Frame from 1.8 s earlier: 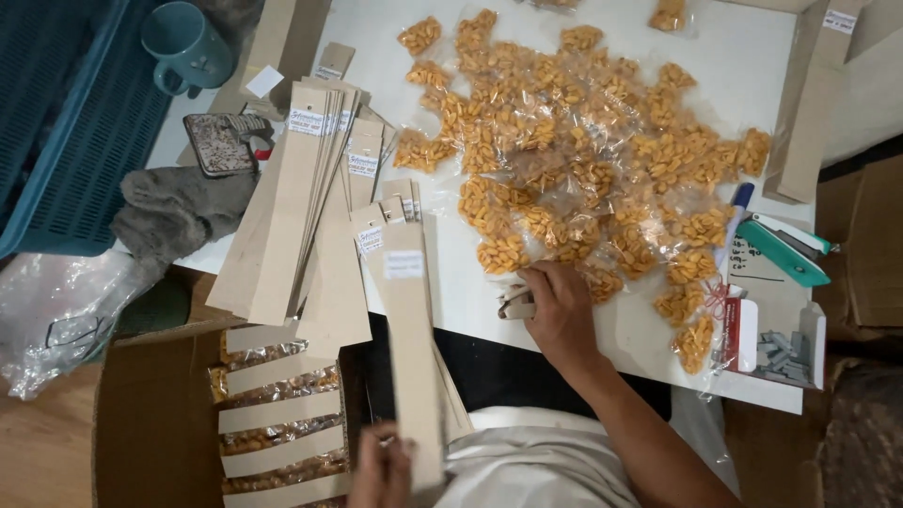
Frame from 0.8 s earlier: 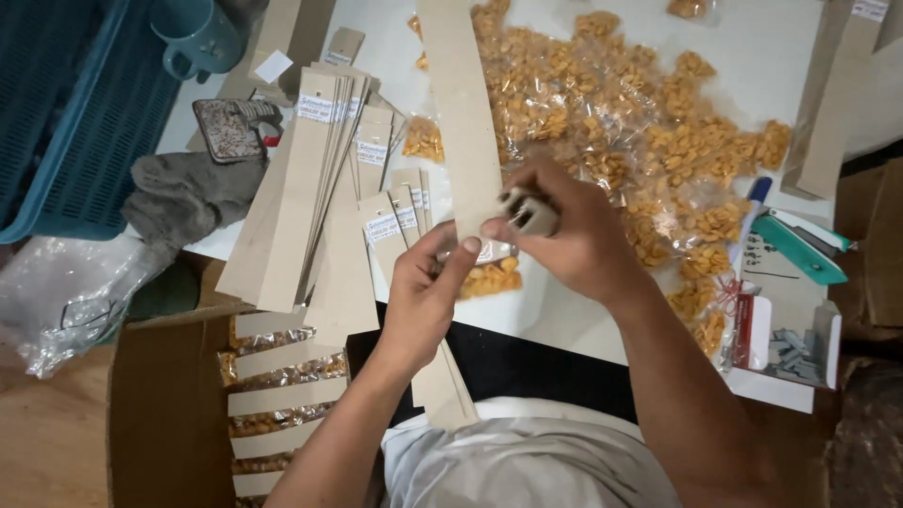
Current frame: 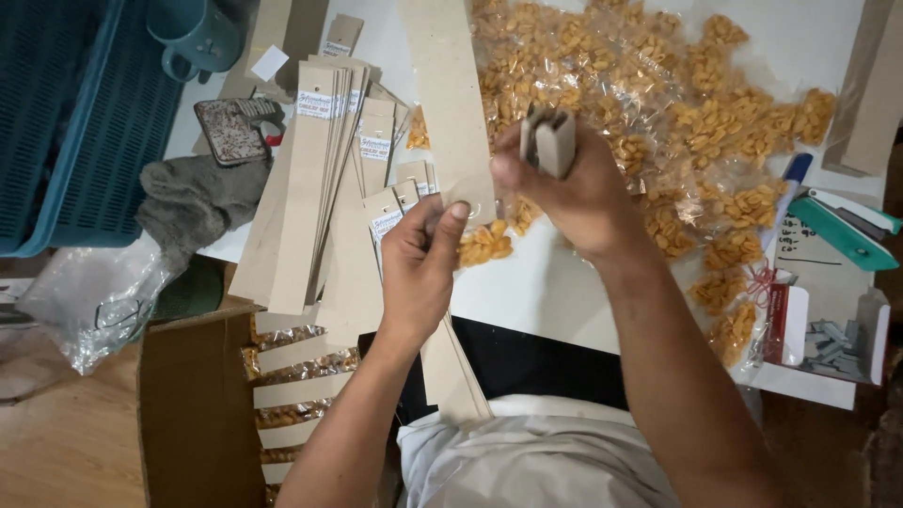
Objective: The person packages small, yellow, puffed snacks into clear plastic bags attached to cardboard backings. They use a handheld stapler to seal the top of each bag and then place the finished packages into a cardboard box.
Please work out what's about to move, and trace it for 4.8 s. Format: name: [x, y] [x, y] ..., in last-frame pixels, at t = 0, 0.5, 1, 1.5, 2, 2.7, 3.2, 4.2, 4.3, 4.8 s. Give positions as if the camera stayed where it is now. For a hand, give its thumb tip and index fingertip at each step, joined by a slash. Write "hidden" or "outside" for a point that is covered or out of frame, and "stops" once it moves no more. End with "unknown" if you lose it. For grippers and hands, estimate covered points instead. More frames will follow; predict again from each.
beige handheld stapler: [547, 143] [492, 139] [518, 165] [508, 119] [520, 172] [492, 190] [471, 164] [528, 207] [534, 215] [498, 171]
labelled cardboard backing strip: [449, 92] [451, 88] [411, 99] [426, 109] [481, 125] [445, 128] [441, 133] [390, 148] [395, 148] [412, 148]
small clear bag of yellow snacks: [483, 243] [471, 231] [456, 238] [468, 244] [487, 267] [474, 279] [472, 284] [468, 291] stops
small clear bag of yellow snacks: hidden hidden [503, 206] [470, 227] [488, 255] hidden hidden hidden hidden hidden
small clear bag of yellow snacks: hidden hidden hidden hidden hidden hidden hidden [518, 211] [480, 247] [465, 248]
left hand: [460, 207]/[475, 196] [452, 224]/[437, 193] [426, 199]/[436, 194] [438, 209]/[447, 238] [458, 250]/[474, 251] [428, 221]/[462, 225] [449, 241]/[468, 229] [424, 237]/[436, 225] [428, 234]/[439, 222] [437, 225]/[456, 245]
right hand: [497, 160]/[501, 145] [474, 94]/[476, 108] [487, 203]/[488, 179] [471, 122]/[469, 141] [483, 204]/[498, 185] [466, 213]/[477, 175] [464, 127]/[471, 178] [522, 221]/[531, 193] [505, 239]/[513, 215] [463, 189]/[483, 175]

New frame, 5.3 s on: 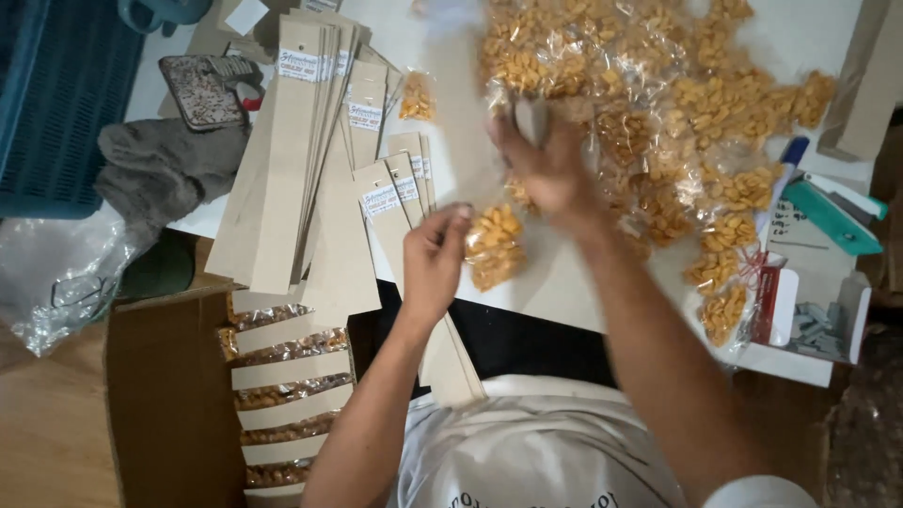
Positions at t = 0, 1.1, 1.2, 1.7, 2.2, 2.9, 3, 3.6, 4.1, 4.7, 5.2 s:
beige handheld stapler: [525, 120] [517, 130] [539, 127] [690, 106] [566, 110] [577, 214] [583, 227] [529, 246] [561, 122] [717, 143] [566, 123]
labelled cardboard backing strip: [466, 120] [490, 106] [501, 117] [471, 123] [502, 126] [480, 132] [471, 138] [493, 147] [533, 166] [502, 166] [518, 166]
small clear bag of yellow snacks: [495, 271] [507, 270] [510, 273] [519, 282] [526, 289] [541, 286] [536, 287] [535, 300] [545, 300] [552, 310] [558, 314]
small clear bag of yellow snacks: hidden hidden hidden [627, 106] [520, 204] [511, 209] [498, 200] hidden hidden hidden hidden
small clear bag of yellow snacks: hidden hidden hidden hidden hidden hidden hidden [498, 208] [536, 231] [511, 207] hidden
small clear bag of yellow snacks: hidden hidden hidden hidden hidden hidden hidden hidden hidden [628, 141] [530, 199]
left hand: [466, 212]/[473, 204] [487, 198]/[479, 219] [500, 210]/[510, 192] [474, 181]/[474, 173] [498, 177]/[509, 206] [483, 187]/[493, 189] [469, 174]/[458, 166] [481, 169]/[500, 188] [529, 203]/[530, 188] [492, 166]/[489, 157] [505, 166]/[510, 196]
right hand: [515, 120]/[505, 125] [522, 72]/[491, 112] [545, 81]/[518, 128] [642, 116]/[648, 118] [526, 114]/[540, 124] [577, 213]/[588, 184] [606, 234]/[600, 199] [513, 218]/[528, 209] [575, 68]/[547, 123] [649, 157]/[666, 145] [531, 139]/[551, 138]

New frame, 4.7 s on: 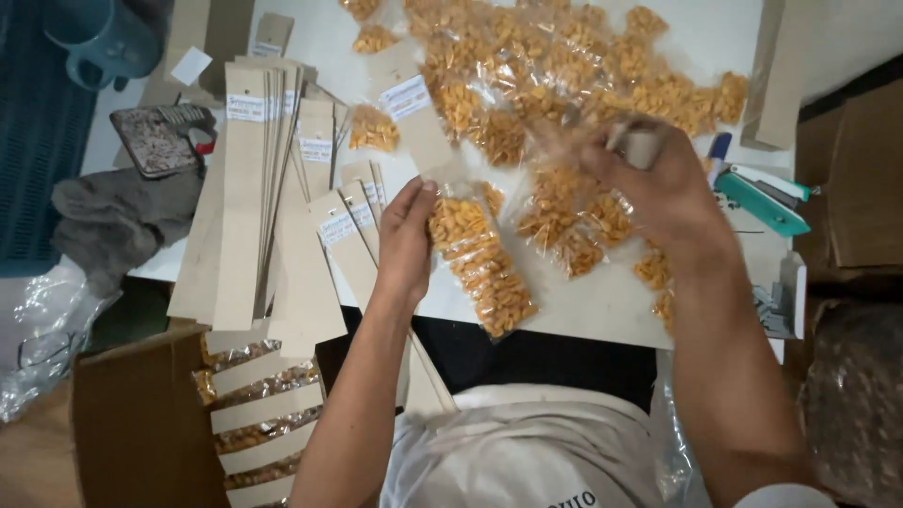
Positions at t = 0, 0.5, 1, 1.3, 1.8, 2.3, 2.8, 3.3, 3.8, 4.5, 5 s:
beige handheld stapler: [635, 143] [492, 138] [514, 109] [570, 291] [500, 308] [489, 207] [490, 69] [408, 69] [398, 149] [392, 100] [401, 125]
labelled cardboard backing strip: [444, 183] [454, 182] [476, 201] [430, 193] [435, 193] [427, 202] [389, 204] [404, 191] [387, 222] [398, 222] [432, 225]
small clear bag of yellow snacks: [508, 316] [507, 319] [517, 316] [507, 308] [502, 310] [496, 313] [456, 308] [442, 307] [469, 310] [449, 325] [466, 329]
small clear bag of yellow snacks: [557, 148] [468, 212] [480, 215] [434, 192] [437, 190] [423, 202] [384, 205] hidden hidden hidden hidden
small clear bag of yellow snacks: hidden hidden hidden hidden hidden hidden [409, 130] [392, 183] [366, 211] hidden hidden
small clear bag of yellow snacks: hidden hidden hidden hidden hidden hidden hidden [334, 124] [366, 125] [371, 194] [411, 222]
left hand: [432, 184]/[433, 176] [440, 184]/[450, 211] [446, 195]/[453, 185] [402, 174]/[392, 159] [405, 174]/[392, 158] [389, 181]/[379, 164] [342, 181]/[345, 173] [358, 167]/[391, 176] [333, 203]/[344, 195] [330, 181]/[367, 190] [399, 225]/[414, 193]
right hand: [577, 161]/[592, 149] [461, 156]/[482, 153] [495, 106]/[484, 122] [547, 282]/[542, 270] [513, 302]/[497, 279] [479, 226]/[476, 191] [439, 98]/[443, 88] [367, 78]/[384, 94] [406, 153]/[384, 105] [358, 110]/[369, 120] [400, 72]/[400, 126]

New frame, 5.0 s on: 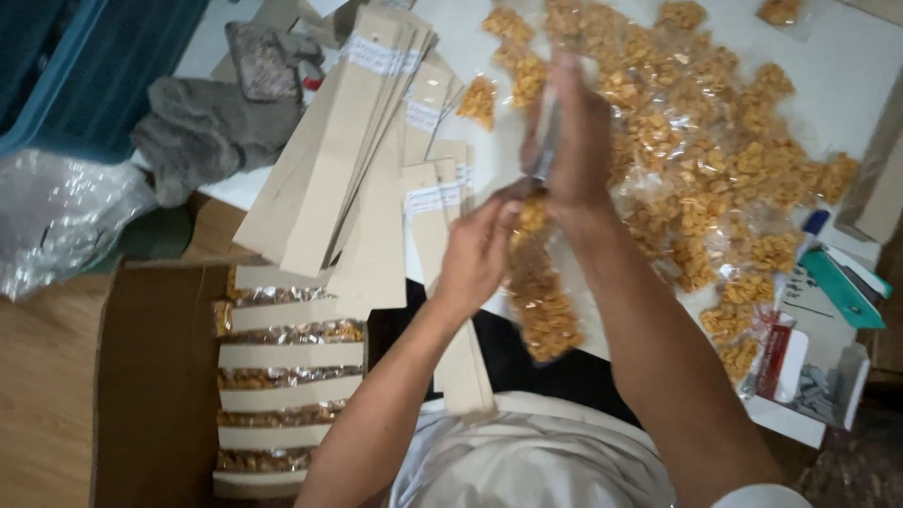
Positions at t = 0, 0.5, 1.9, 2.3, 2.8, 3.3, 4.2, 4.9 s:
beige handheld stapler: [553, 120] [663, 244] [624, 251] [629, 243] [642, 145] [611, 151] [633, 194] [628, 211]
labelled cardboard backing strip: [536, 226] [137, 343] hidden [305, 281] stops
labelled cardboard backing strip: hidden hidden hidden [440, 270] [461, 274] [469, 282] [479, 290] [566, 103]
small stack of cardboard strips: [450, 289] [450, 289] [450, 289] [472, 267] [500, 273] [505, 288] [532, 299] [532, 299]
small clear bag of yellow snacks: [552, 339] [320, 378] hidden hidden hidden hidden hidden hidden
small clear bag of yellow snacks: [529, 219] [125, 368] hidden hidden hidden hidden hidden hidden
small clear bag of yellow snacks: [571, 206] [571, 206] [571, 206] [571, 206] [571, 206] [571, 206] [571, 206] [545, 270]
left hand: [514, 217]/[532, 190] [22, 383]/[85, 400] [400, 282]/[344, 260] [486, 338]/[418, 293] [479, 369]/[427, 315] [471, 365]/[435, 331] [444, 361]/[432, 375] [563, 236]/[574, 210]
right hand: [578, 68]/[549, 121] [647, 216]/[650, 220] [598, 238]/[601, 235] [607, 230]/[606, 229] [630, 145]/[645, 150] [596, 160]/[626, 152] [643, 210]/[650, 180] [581, 240]/[607, 202]

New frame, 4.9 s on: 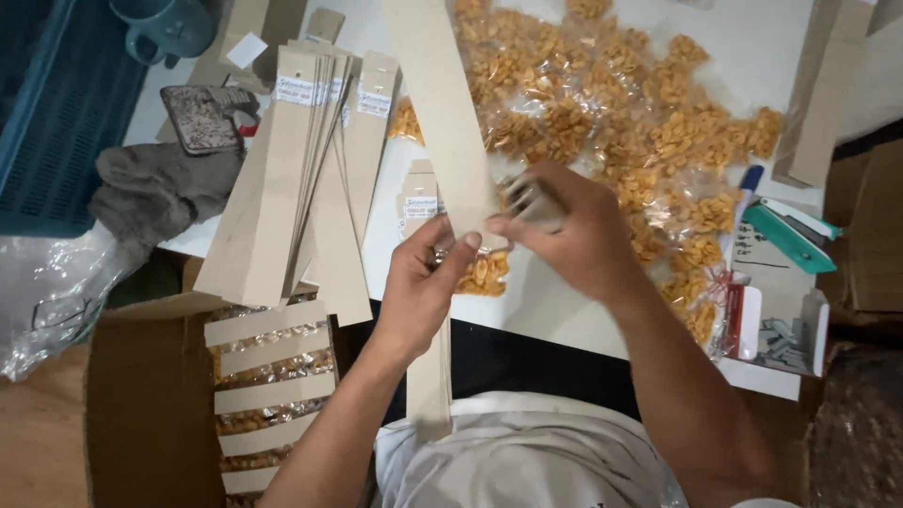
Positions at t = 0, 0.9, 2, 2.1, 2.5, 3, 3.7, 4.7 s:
beige handheld stapler: [532, 202] [493, 172] [482, 302] [480, 301] [527, 165] [523, 188] [575, 212] [533, 186]
labelled cardboard backing strip: [449, 113] [439, 127] [470, 136] [469, 136] [432, 119] [447, 155] [451, 135] [465, 148]
small clear bag of yellow snacks: [481, 271] [468, 249] hidden hidden hidden hidden hidden hidden
small clear bag of yellow snacks: hidden hidden [476, 252] [476, 251] [482, 250] [482, 272] [479, 256] hidden
small clear bag of yellow snacks: hidden hidden hidden hidden hidden hidden [569, 264] [500, 266]
left hand: [473, 236]/[483, 210] [446, 238]/[428, 195] [426, 212]/[470, 223] [450, 223]/[481, 229] [467, 224]/[472, 225] [464, 242]/[472, 241] [461, 218]/[458, 212] [472, 242]/[492, 249]
right hand: [498, 237]/[509, 197] [495, 115]/[462, 135] [485, 262]/[499, 279] [486, 263]/[495, 276] [502, 156]/[496, 173] [509, 193]/[501, 183] [538, 240]/[538, 229] [516, 192]/[533, 195]

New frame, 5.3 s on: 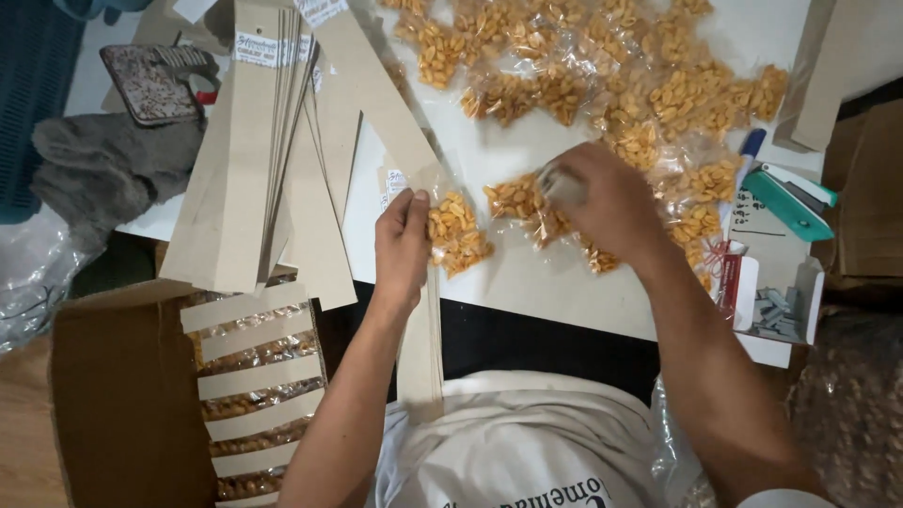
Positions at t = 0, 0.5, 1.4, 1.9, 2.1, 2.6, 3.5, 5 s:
beige handheld stapler: [562, 185] [574, 212] [503, 144] [596, 235] [592, 245] [587, 215] [506, 136] [507, 93]
labelled cardboard backing strip: [378, 99] [383, 108] [468, 106] [427, 116] [402, 110] [392, 118] [471, 112] [454, 116]
small clear bag of yellow snacks: [516, 198] [528, 203] [490, 237] [468, 226] [460, 224] [447, 220] hidden hidden
small clear bag of yellow snacks: hidden hidden [555, 217] [555, 217] [555, 217] [566, 179] [493, 215] hidden
left hand: [427, 191]/[446, 206] [413, 188]/[409, 186] [473, 216]/[458, 252] [439, 188]/[442, 182] [425, 188]/[436, 185] [415, 179]/[422, 174] [471, 195]/[470, 220] [461, 174]/[457, 215]
right hand: [555, 207]/[552, 172] [569, 217]/[563, 202] [505, 92]/[477, 137] [593, 235]/[580, 212] [597, 245]/[574, 218] [602, 215]/[589, 193] [511, 66]/[486, 114] [478, 112]/[484, 111]

